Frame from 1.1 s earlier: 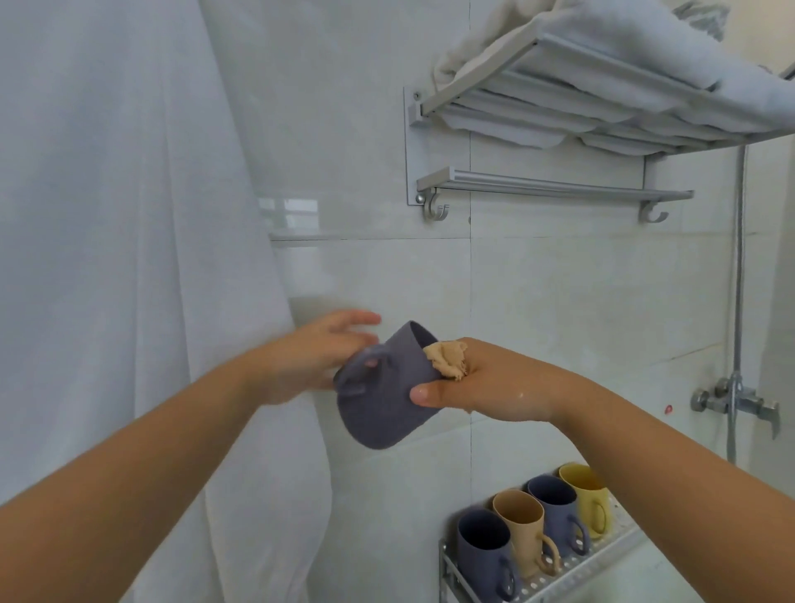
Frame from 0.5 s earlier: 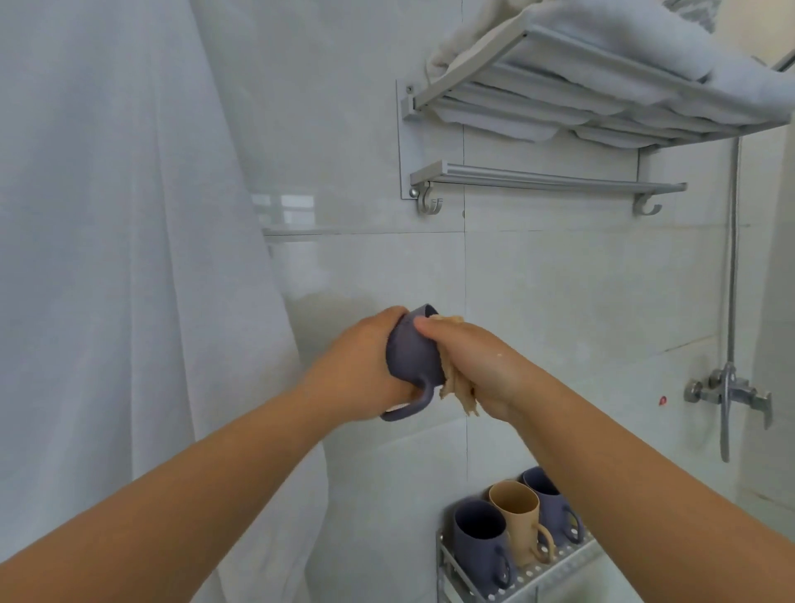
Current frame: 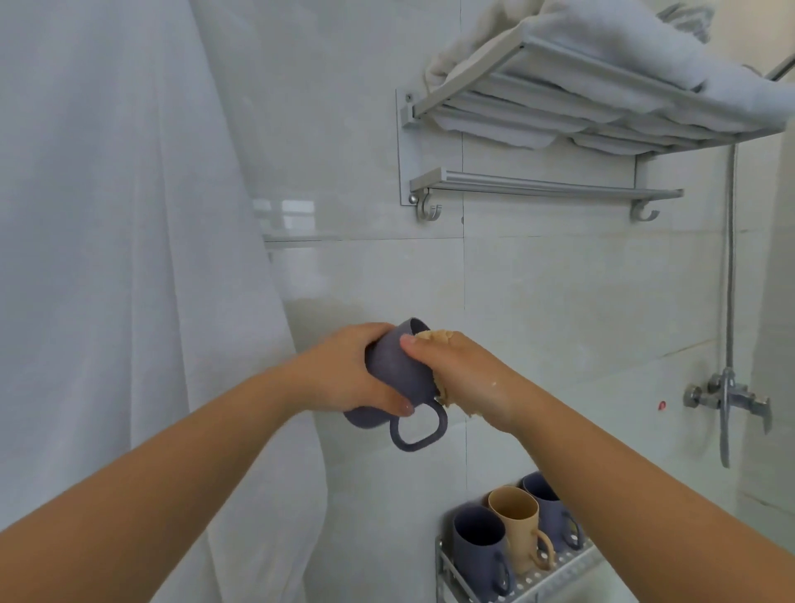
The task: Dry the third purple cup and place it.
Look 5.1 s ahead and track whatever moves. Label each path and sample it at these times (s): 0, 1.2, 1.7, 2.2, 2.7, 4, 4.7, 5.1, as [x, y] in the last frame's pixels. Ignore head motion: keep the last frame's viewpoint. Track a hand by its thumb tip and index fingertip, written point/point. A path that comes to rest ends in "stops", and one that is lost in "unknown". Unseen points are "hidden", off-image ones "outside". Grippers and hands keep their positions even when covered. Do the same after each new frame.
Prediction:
purple mug: [397, 378] [367, 354] [395, 368] [399, 395] [398, 375] [361, 413] [398, 364] [417, 399]
beige cloth: [437, 354] [401, 359] [410, 368] [414, 395] hidden hidden [429, 358] [501, 336]
left hand: [412, 410]/[414, 358] [394, 406]/[392, 326] [398, 414]/[411, 353] [398, 435]/[415, 373] [399, 422]/[403, 369] [358, 447]/[401, 409] [406, 418]/[411, 354] [445, 402]/[427, 365]
right hand: [389, 336]/[396, 374] [399, 384]/[403, 386] [400, 417]/[397, 414] [413, 440]/[399, 433] [389, 436]/[366, 410] [439, 448]/[407, 441] [406, 399]/[394, 378] [518, 329]/[510, 308]

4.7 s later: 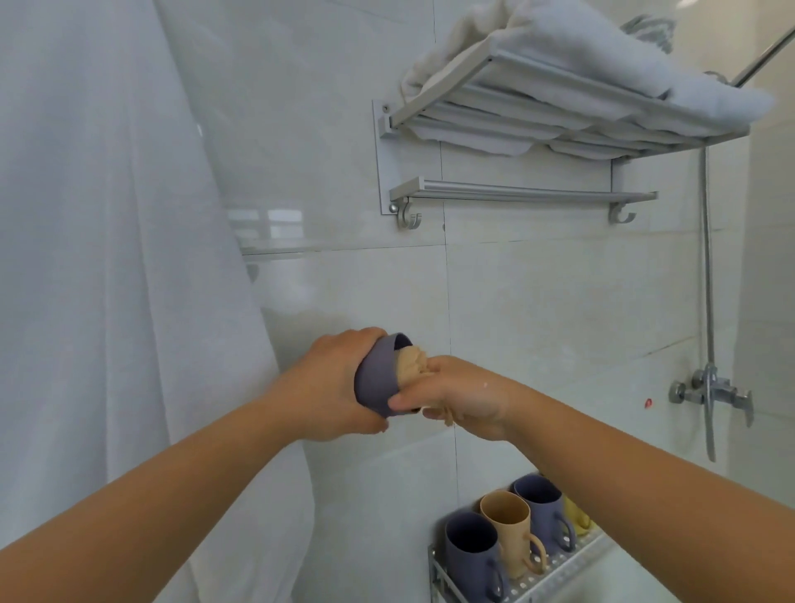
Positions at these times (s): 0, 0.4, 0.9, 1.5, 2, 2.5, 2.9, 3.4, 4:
purple mug: [379, 375] [399, 410] [561, 423] [636, 435] [614, 463] [610, 470] [603, 469] [603, 469] hidden
beige cloth: [411, 367] [483, 342] [634, 448] [674, 447] [639, 469] [632, 466] [611, 375] [521, 283] [470, 197]
left hand: [390, 428]/[394, 363] [428, 411]/[411, 374] [559, 410]/[567, 409] [648, 445]/[619, 422] [614, 478]/[594, 460] [603, 481]/[575, 445] [590, 377]/[577, 378] [516, 255]/[520, 256] [440, 157]/[435, 148]
right hand: [388, 410]/[378, 389] [500, 335]/[490, 314] [586, 369]/[584, 390] [646, 420]/[647, 425] [624, 457]/[631, 458] [622, 451]/[623, 454] [611, 356]/[605, 365] [541, 243]/[542, 259] [497, 169]/[491, 180]

